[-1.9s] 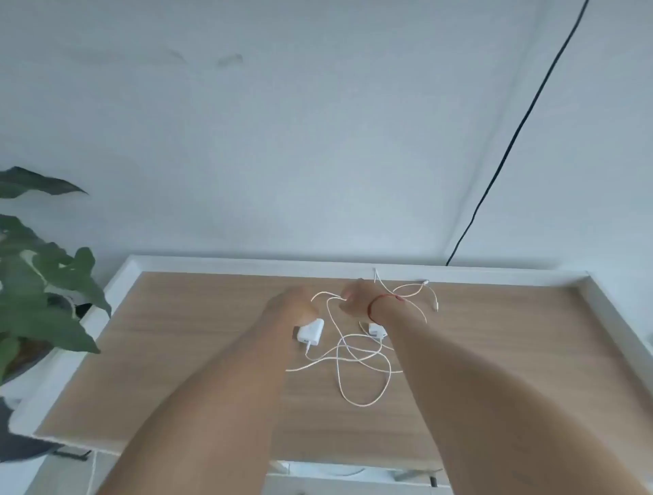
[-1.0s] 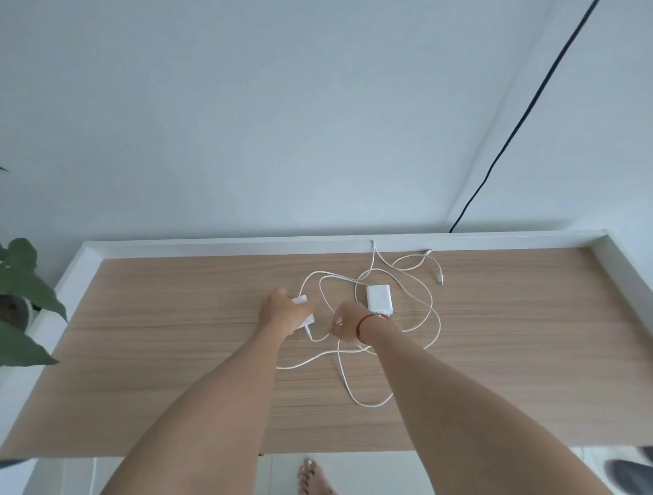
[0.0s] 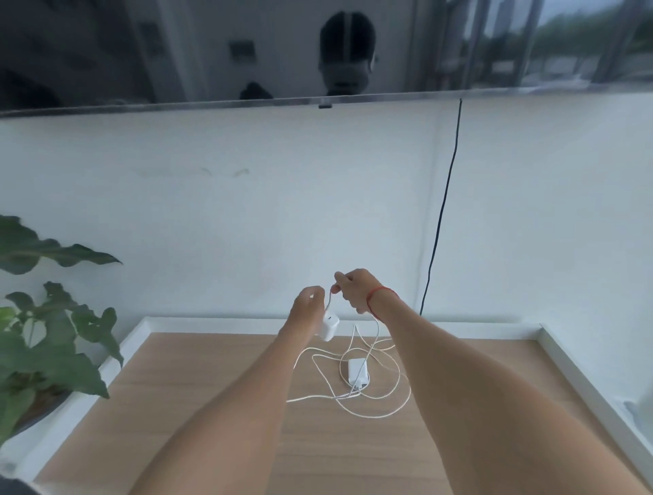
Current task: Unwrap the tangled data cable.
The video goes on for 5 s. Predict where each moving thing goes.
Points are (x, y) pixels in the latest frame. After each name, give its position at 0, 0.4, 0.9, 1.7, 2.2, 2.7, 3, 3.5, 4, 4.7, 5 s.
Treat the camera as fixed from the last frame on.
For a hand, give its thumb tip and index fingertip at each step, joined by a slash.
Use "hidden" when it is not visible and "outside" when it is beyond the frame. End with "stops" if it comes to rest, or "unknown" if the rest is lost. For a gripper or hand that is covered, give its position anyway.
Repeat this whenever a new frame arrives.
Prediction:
white charger with long cable: (328, 327) (305, 360) (263, 343) (313, 331) (304, 309) (311, 336) (312, 328) (320, 309) (315, 337) (320, 316) (307, 318)
left hand: (319, 291)/(327, 292) (305, 290)/(309, 310) (279, 265)/(260, 291) (329, 254)/(336, 258) (319, 229)/(323, 238) (348, 270)/(333, 263) (332, 256)/(339, 262) (333, 230)/(340, 241) (334, 261)/(333, 267) (330, 228)/(340, 240) (329, 225)/(334, 240)
right hand: (341, 277)/(333, 297) (336, 278)/(337, 298) (370, 258)/(364, 266) (353, 264)/(347, 262) (347, 307)/(346, 316) (344, 201)/(333, 217) (350, 211)/(337, 222) (337, 279)/(336, 291) (349, 238)/(345, 238) (347, 274)/(333, 265) (341, 277)/(336, 281)

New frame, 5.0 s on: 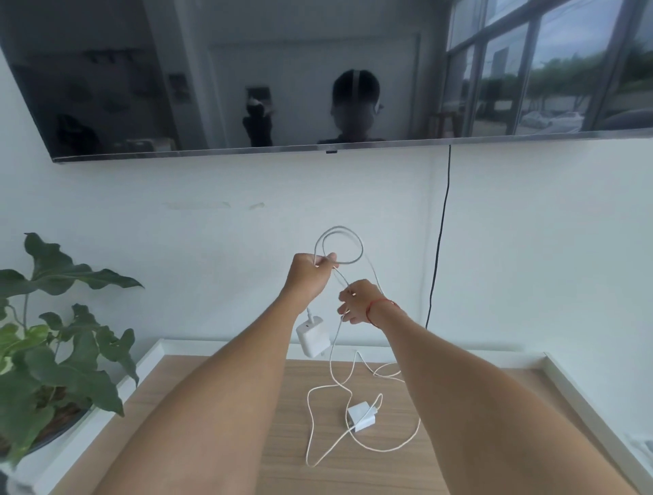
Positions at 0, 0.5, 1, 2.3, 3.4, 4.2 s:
white charger with long cable: (313, 337) (309, 366) (302, 348) (331, 366) (298, 354) (318, 337)
left hand: (334, 252)/(339, 266) (324, 269)/(331, 295) (322, 261)/(330, 277) (361, 294)/(356, 301) (324, 278)/(322, 283) (340, 260)/(334, 262)
right hand: (345, 300)/(340, 304) (355, 232)/(346, 244) (343, 302)/(332, 305) (347, 206)/(342, 219) (354, 255)/(346, 257) (383, 186)/(372, 186)

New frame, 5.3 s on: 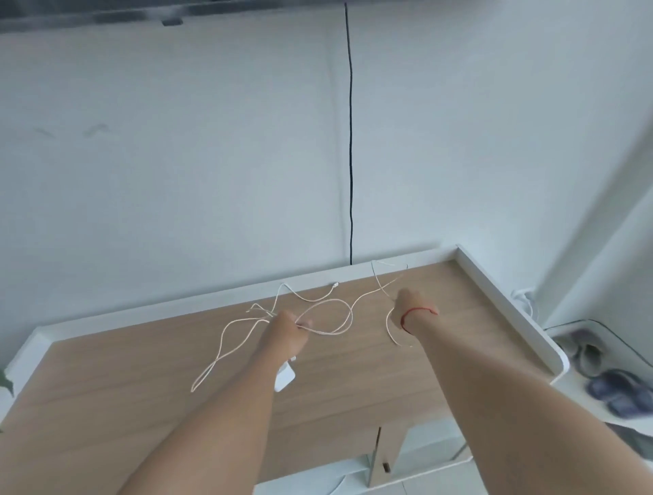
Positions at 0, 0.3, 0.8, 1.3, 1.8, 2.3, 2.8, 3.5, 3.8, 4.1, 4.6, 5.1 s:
white charger with long cable: (285, 377) (287, 394) (269, 393) (200, 365) (90, 437) (59, 413) (31, 459) (15, 471) outside outside outside outside
left hand: (309, 322)/(307, 332) (312, 343)/(307, 336) (283, 343)/(276, 322) (194, 367)/(200, 371) (90, 417)/(91, 407) (30, 442)/(53, 419) (11, 467)/(26, 455) outside/(0, 453) (55, 454)/(73, 449) (50, 449)/(71, 446) (102, 422)/(115, 424) (163, 396)/(167, 404)
right hand: (406, 311)/(403, 301) (346, 307)/(344, 317) (301, 316)/(314, 323) (241, 296)/(251, 315) (137, 353)/(162, 366) (111, 413)/(124, 424) (84, 448)/(89, 455) (78, 457)/(81, 469) (72, 435)/(72, 454) (142, 414)/(155, 427) (149, 415)/(154, 432) (181, 394)/(187, 402)

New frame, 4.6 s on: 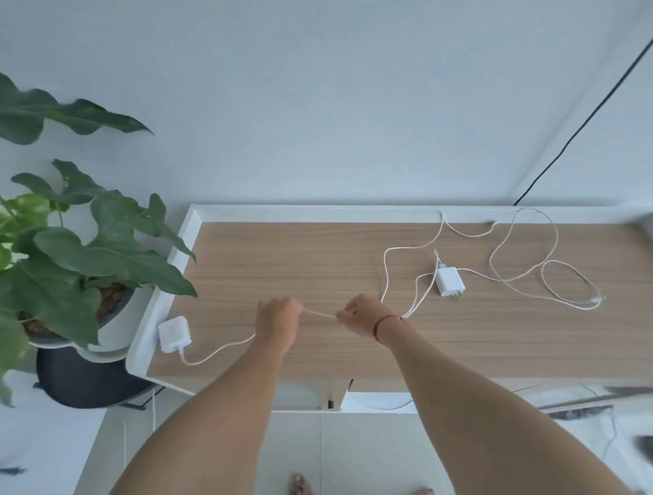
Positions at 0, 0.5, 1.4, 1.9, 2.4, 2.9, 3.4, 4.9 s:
white charger with long cable: (174, 334) (180, 336) (197, 329) (202, 326) (219, 343) (238, 343) (350, 328) (541, 317)
white charger with shorter cable: (449, 282) (449, 282) (449, 282) (438, 291) (451, 291) stops
left hand: (289, 310)/(294, 313) (351, 300)/(349, 308) (374, 294)/(377, 293) (367, 267)/(374, 277) (421, 309)/(418, 315) (442, 304)/(436, 318) (516, 296)/(522, 311) (597, 308)/(596, 316)
right hand: (342, 314)/(347, 331) (377, 303)/(376, 311) (424, 272)/(408, 261) (417, 244)/(418, 246) (475, 302)/(464, 306) (528, 317)/(538, 333) (529, 300)/(521, 305) outside/(642, 313)

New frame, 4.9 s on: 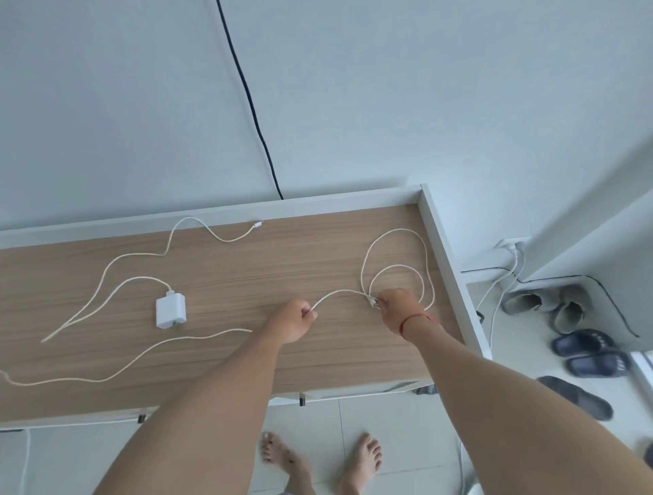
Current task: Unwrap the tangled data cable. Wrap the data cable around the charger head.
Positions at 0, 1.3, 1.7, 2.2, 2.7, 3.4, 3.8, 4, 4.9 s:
white charger with long cable: (240, 331) outside stops
white charger with shorter cable: (170, 310) (170, 310) (170, 310) (162, 310) (127, 325) (33, 298) outside outside outside
left hand: (314, 312)/(310, 321) (261, 282)/(263, 282) (106, 297)/(111, 296) (107, 322)/(114, 324) (123, 341)/(132, 315) (24, 316)/(40, 289) outside outside outside
right hand: (382, 304)/(374, 309) (309, 275)/(312, 263) (168, 291)/(177, 278) (146, 319)/(160, 300) (139, 314)/(131, 308) (61, 271)/(85, 266) outside/(12, 281) outside outside

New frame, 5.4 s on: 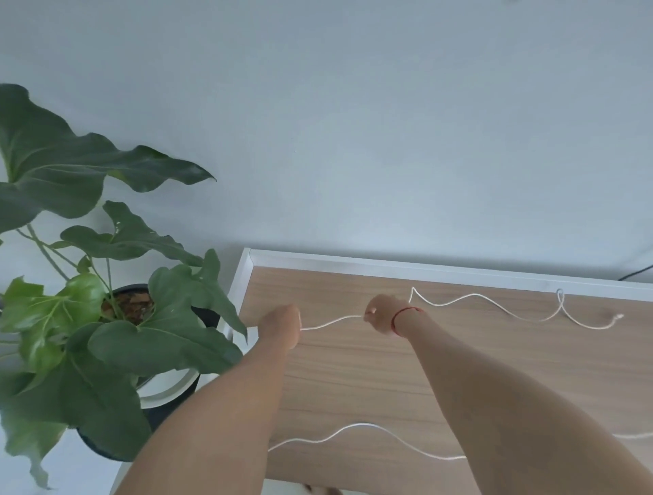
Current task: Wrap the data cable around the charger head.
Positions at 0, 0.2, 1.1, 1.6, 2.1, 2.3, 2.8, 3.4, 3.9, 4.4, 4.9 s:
white charger with shorter cable: (253, 338) (252, 338) (270, 338) (297, 337) (312, 334) (316, 333) (330, 329) (371, 325) (381, 326) (369, 330) (343, 335)
left hand: (288, 332)/(294, 334) (332, 326)/(329, 329) (382, 312)/(385, 314) (464, 305)/(463, 309) (451, 306)/(455, 304) (478, 304)/(474, 302) (495, 290)/(489, 297) (559, 289)/(556, 300) (549, 297)/(550, 308) (560, 310)/(547, 309) (562, 298)/(534, 292)
right hand: (371, 315)/(371, 321) (368, 320)/(367, 326) (445, 310)/(444, 317) (492, 308)/(481, 315) (542, 300)/(534, 305) (535, 289)/(526, 296) (570, 292)/(564, 301) (624, 303)/(611, 307) outside/(652, 322) outside/(638, 315) (621, 296)/(609, 284)

